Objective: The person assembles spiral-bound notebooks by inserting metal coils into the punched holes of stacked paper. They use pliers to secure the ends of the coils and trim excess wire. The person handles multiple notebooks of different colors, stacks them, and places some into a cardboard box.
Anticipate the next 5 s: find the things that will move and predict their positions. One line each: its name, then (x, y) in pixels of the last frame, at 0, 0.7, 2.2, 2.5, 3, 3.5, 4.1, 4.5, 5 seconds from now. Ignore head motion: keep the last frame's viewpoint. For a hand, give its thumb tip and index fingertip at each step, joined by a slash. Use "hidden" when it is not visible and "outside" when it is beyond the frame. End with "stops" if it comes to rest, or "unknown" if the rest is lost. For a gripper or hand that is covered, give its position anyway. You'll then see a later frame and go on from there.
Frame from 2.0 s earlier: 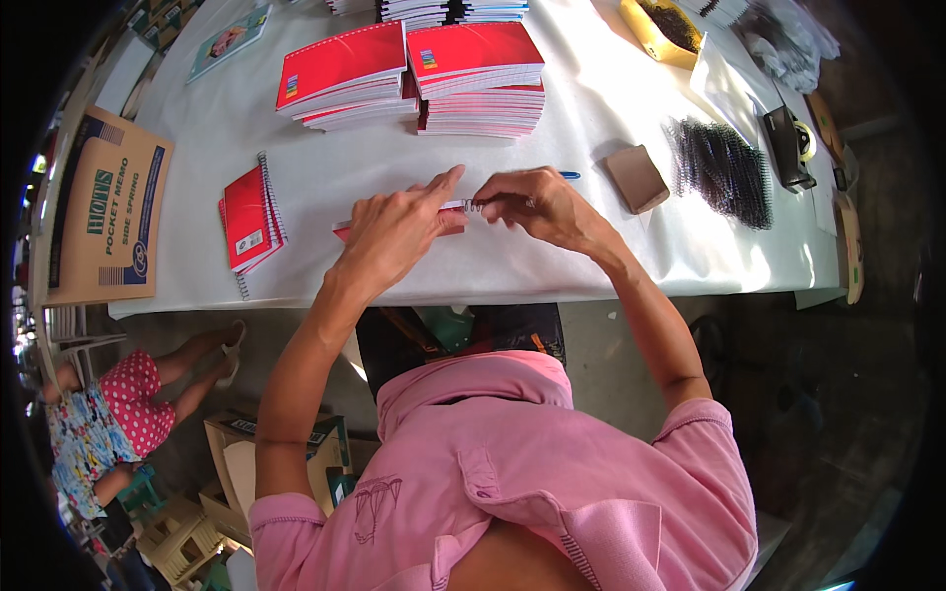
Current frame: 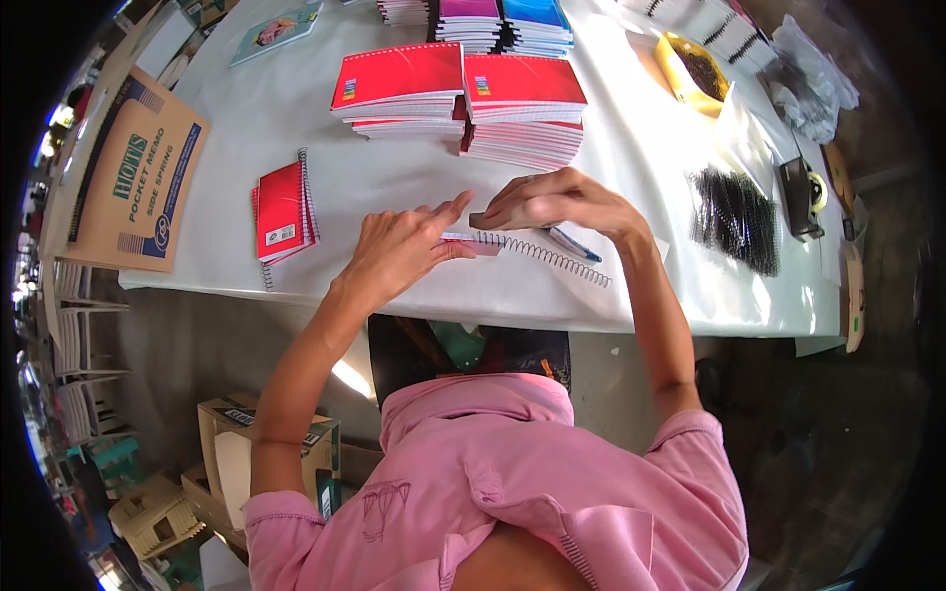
red pocket notebook: (440, 244) (465, 242) (481, 226) (481, 226) (478, 221) (461, 222) (453, 225) (448, 223) (446, 220)
metal spiral coil: (544, 256) (526, 235) (497, 213) (492, 217) (491, 214) (482, 199) (480, 211) (479, 206) (477, 198)
brown rectangular block: (503, 219) (510, 213) (500, 191) (478, 195) (546, 179) (635, 198) stops
left hand: (466, 256)/(467, 193) (475, 246)/(460, 199) (466, 223)/(425, 146) (464, 222)/(421, 145) (457, 219)/(438, 157) (452, 215)/(458, 184) (432, 229)/(448, 202) (430, 228)/(447, 211) (427, 223)/(443, 204)
right hand: (517, 218)/(501, 224) (514, 206)/(497, 210) (487, 188)/(480, 195) (474, 188)/(475, 191) (537, 186)/(530, 181) (475, 212)/(475, 197) (458, 219)/(449, 211) (456, 213)/(448, 205) (451, 209)/(443, 201)

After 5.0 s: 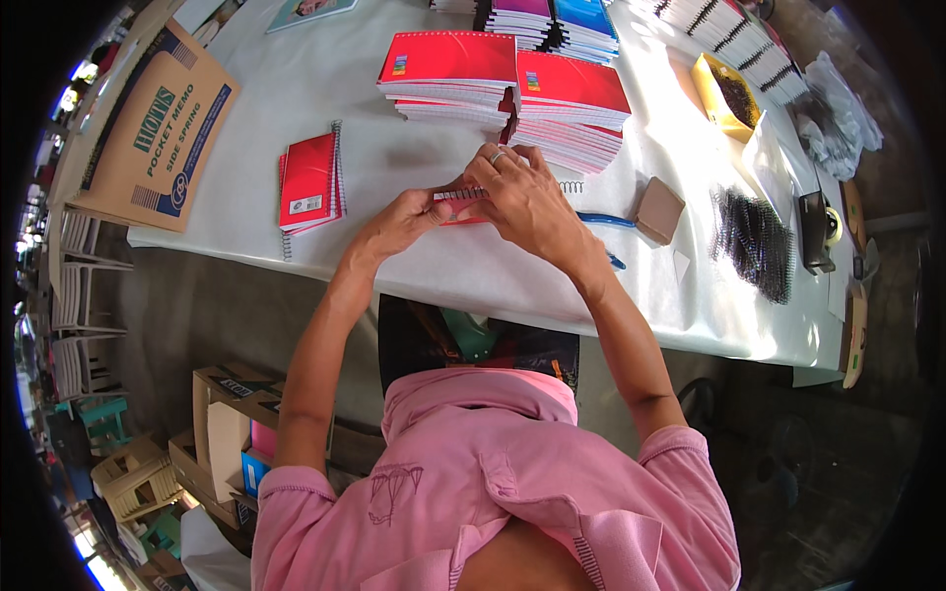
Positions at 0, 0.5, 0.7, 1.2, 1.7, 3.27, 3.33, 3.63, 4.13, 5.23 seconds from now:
red pocket notebook: (473, 208) (500, 186) (503, 186) (491, 175) (342, 161) (303, 174) stops
metal spiral coil: (506, 191) (505, 178) (501, 176) (503, 180) (323, 156) (330, 170) stops
metal spiral coil: hidden hidden hidden hidden hidden hidden hidden hidden (599, 207) (568, 239)
blue-handled pliers: (599, 232) (593, 228) (538, 253) (514, 269) (589, 235) stops
left hand: (454, 209)/(470, 193) (486, 205)/(484, 155) (491, 220)/(484, 163) (475, 220)/(482, 165) (282, 195)/(293, 133) (493, 217)/(480, 139) (503, 222)/(514, 156) (504, 235)/(523, 191) (502, 229)/(522, 185) (522, 261)/(547, 207)
right hand: (480, 198)/(473, 189) (585, 238)/(597, 211) (533, 264)/(546, 231) (505, 270)/(507, 268) (444, 209)/(449, 154) (510, 233)/(521, 225) (525, 227)/(531, 216) (713, 193)/(723, 197) (603, 214)/(599, 193) (645, 230)/(645, 197)

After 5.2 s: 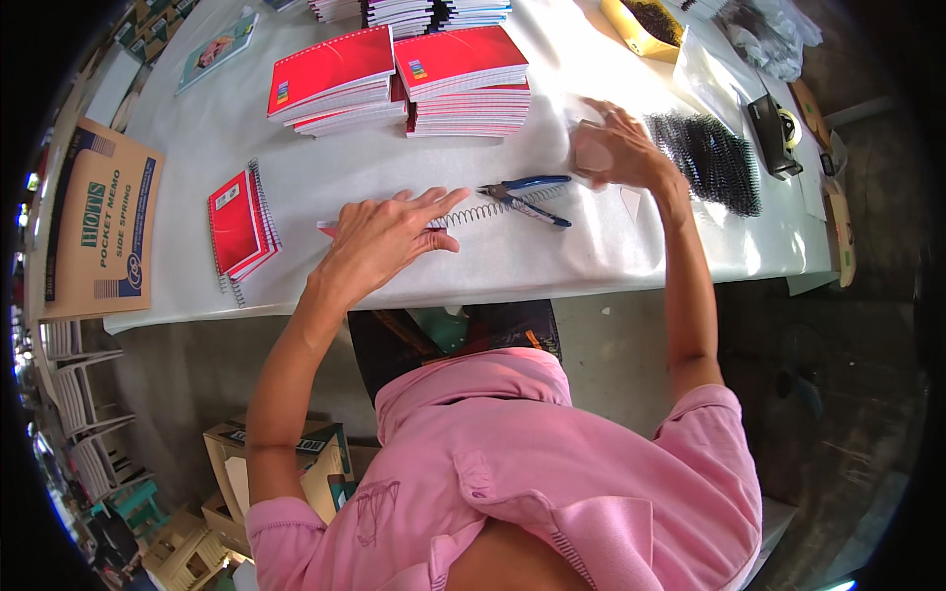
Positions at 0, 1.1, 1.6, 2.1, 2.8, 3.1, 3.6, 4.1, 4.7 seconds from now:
red pocket notebook: (384, 229) (389, 218) (379, 209) (392, 224) (399, 216) (409, 217) (414, 215) (421, 216) (410, 206)
metal spiral coil: (495, 208) (471, 200) (454, 184) (438, 203) (434, 199) (433, 203) (422, 194) (424, 199) (416, 181)
brown rectangular block: (594, 151) (440, 179) (434, 161) (422, 186) (411, 174) (406, 184) (390, 177) (379, 183) (516, 158)
left hand: (454, 244)/(465, 183) (423, 220)/(409, 165) (399, 217)/(383, 161) (391, 221)/(382, 178) (397, 218)/(348, 134) (403, 218)/(342, 145) (403, 213)/(328, 149) (403, 215)/(326, 152) (388, 213)/(393, 170)
right hand: (582, 176)/(573, 144) (463, 179)/(444, 172) (446, 169)/(431, 165) (448, 191)/(429, 179) (437, 180)/(420, 174) (434, 177)/(417, 169) (423, 167)/(405, 166) (399, 189)/(399, 179) (550, 206)/(535, 154)

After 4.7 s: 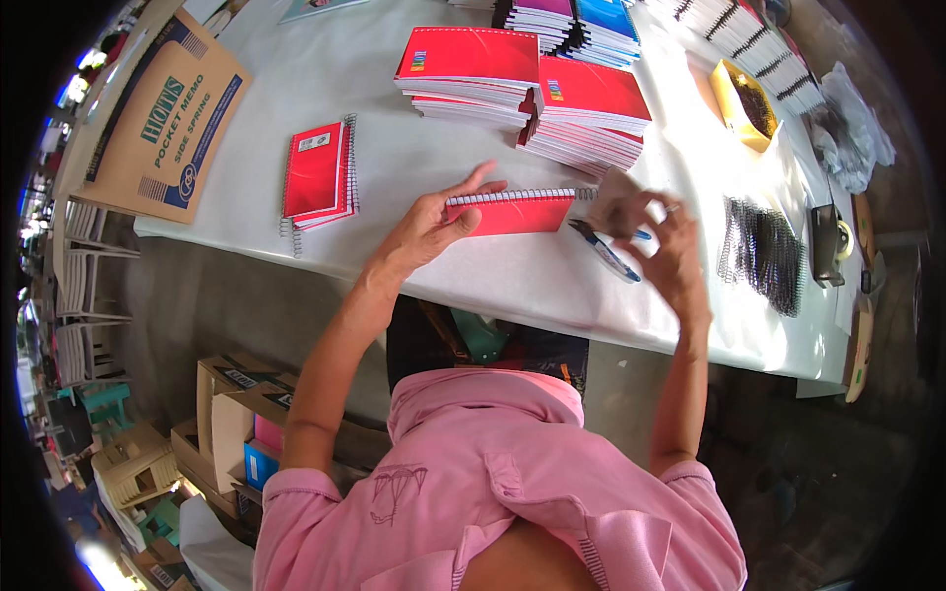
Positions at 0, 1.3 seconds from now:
red pocket notebook: (507, 216) (498, 195)
brown rectangular block: (616, 204) (689, 243)
blue-handled pliers: (606, 244) (540, 280)
left hand: (487, 215)/(497, 174) (497, 237)/(515, 180)
right hand: (625, 255)/(629, 204) (547, 277)/(535, 263)

